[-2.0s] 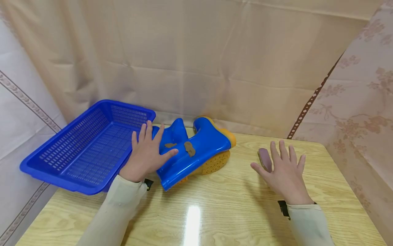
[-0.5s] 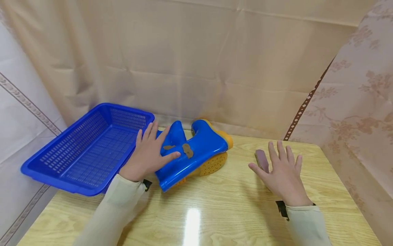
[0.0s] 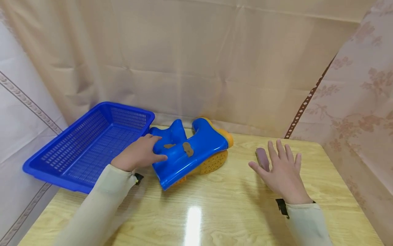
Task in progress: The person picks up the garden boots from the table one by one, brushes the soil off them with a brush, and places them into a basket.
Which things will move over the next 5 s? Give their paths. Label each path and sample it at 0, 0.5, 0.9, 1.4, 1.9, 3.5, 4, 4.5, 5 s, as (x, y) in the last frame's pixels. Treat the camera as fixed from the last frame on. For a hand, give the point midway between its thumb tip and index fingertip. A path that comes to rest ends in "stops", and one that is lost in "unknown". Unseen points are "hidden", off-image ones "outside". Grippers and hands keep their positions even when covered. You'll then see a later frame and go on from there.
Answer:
blue garden boot with yellow sole: (196, 150) (196, 149) (195, 150) (196, 150) (195, 149) hidden (191, 144) (189, 130) (183, 121)
brown soil patch: (188, 149) (188, 149) (188, 149) (189, 150) (191, 147) hidden (190, 139) (191, 127) (192, 114)
left hand: (164, 147) (157, 158) (157, 161) (157, 160) (159, 150) unknown

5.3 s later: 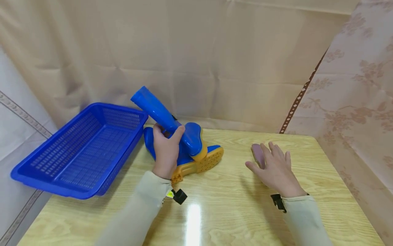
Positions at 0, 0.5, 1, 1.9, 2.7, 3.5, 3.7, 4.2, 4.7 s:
blue garden boot with yellow sole: (172, 125) (178, 118) (179, 122) (188, 116) (179, 123) stops
mauve shoe brush: (259, 158) (259, 158) (259, 158) (259, 158) (260, 160) (260, 151) (255, 135) (229, 124) (216, 133)
brown soil patch: (174, 118) (187, 110) (186, 115) (193, 116) (184, 121) (183, 120) (182, 120) (183, 121) (186, 122)
left hand: (174, 121) (176, 115) (173, 116) (175, 114) (165, 123) (165, 122) (164, 123) (164, 120) (167, 122)
right hand: (254, 152) (254, 153) (253, 154) (255, 155) (264, 168) (262, 165) (256, 149) (235, 135) (230, 140)

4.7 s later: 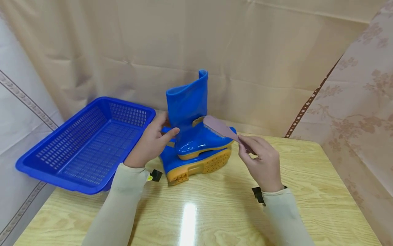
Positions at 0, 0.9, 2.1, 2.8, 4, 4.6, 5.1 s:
mauve shoe brush: (228, 133) (228, 139) (214, 135) (216, 134) (217, 134) (219, 134) (221, 134)
left hand: (179, 120) (181, 123) (183, 124) stops
right hand: (241, 141) (237, 148) (223, 140) (223, 140) (224, 139) stops

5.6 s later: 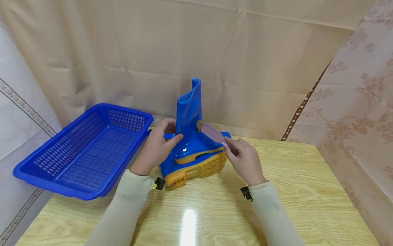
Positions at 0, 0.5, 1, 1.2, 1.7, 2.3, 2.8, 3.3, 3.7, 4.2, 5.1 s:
mauve shoe brush: (219, 139) (222, 140) (228, 138) (230, 135) (230, 139) (239, 127) (242, 133) stops
brown soil patch: (199, 125) (202, 131) (207, 131) (212, 129) hidden hidden hidden hidden hidden (216, 145) (216, 145)
left hand: (181, 129) (181, 129) (181, 129) (181, 129) (181, 128) (178, 127) (178, 126) (177, 125) (169, 121) (172, 116) (174, 128)
right hand: (225, 143) (228, 144) (234, 141) (233, 140) (235, 144) (244, 140) (247, 144) stops

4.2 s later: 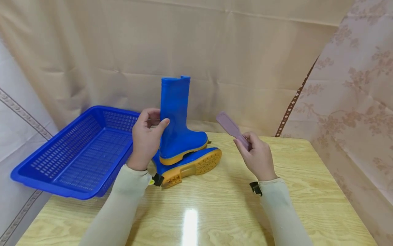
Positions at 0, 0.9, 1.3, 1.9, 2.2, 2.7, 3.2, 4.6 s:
blue garden boot with yellow sole: (176, 125) (177, 126) (179, 123) (183, 125) (181, 126) (178, 126) (175, 128) (191, 122)
left hand: (164, 116) (167, 127) (166, 122) (181, 131) (181, 132) (169, 129) (175, 127) (182, 128)

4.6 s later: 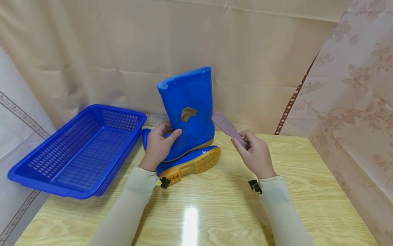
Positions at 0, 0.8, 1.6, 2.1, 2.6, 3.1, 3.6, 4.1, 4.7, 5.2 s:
blue garden boot with yellow sole: (189, 120) (190, 122) (192, 122) (185, 126) (196, 121) (196, 121) (199, 121) stops
mauve shoe brush: (230, 131) (228, 132) (229, 131) (226, 133) (229, 131) (228, 130) (218, 133) (213, 134) stops
left hand: (180, 127) (178, 123) (180, 123) (177, 122) (183, 124) (185, 125) (187, 127) stops
right hand: (235, 140) (234, 141) (233, 141) (231, 142) (234, 141) (234, 138) (226, 139) (221, 140) stops

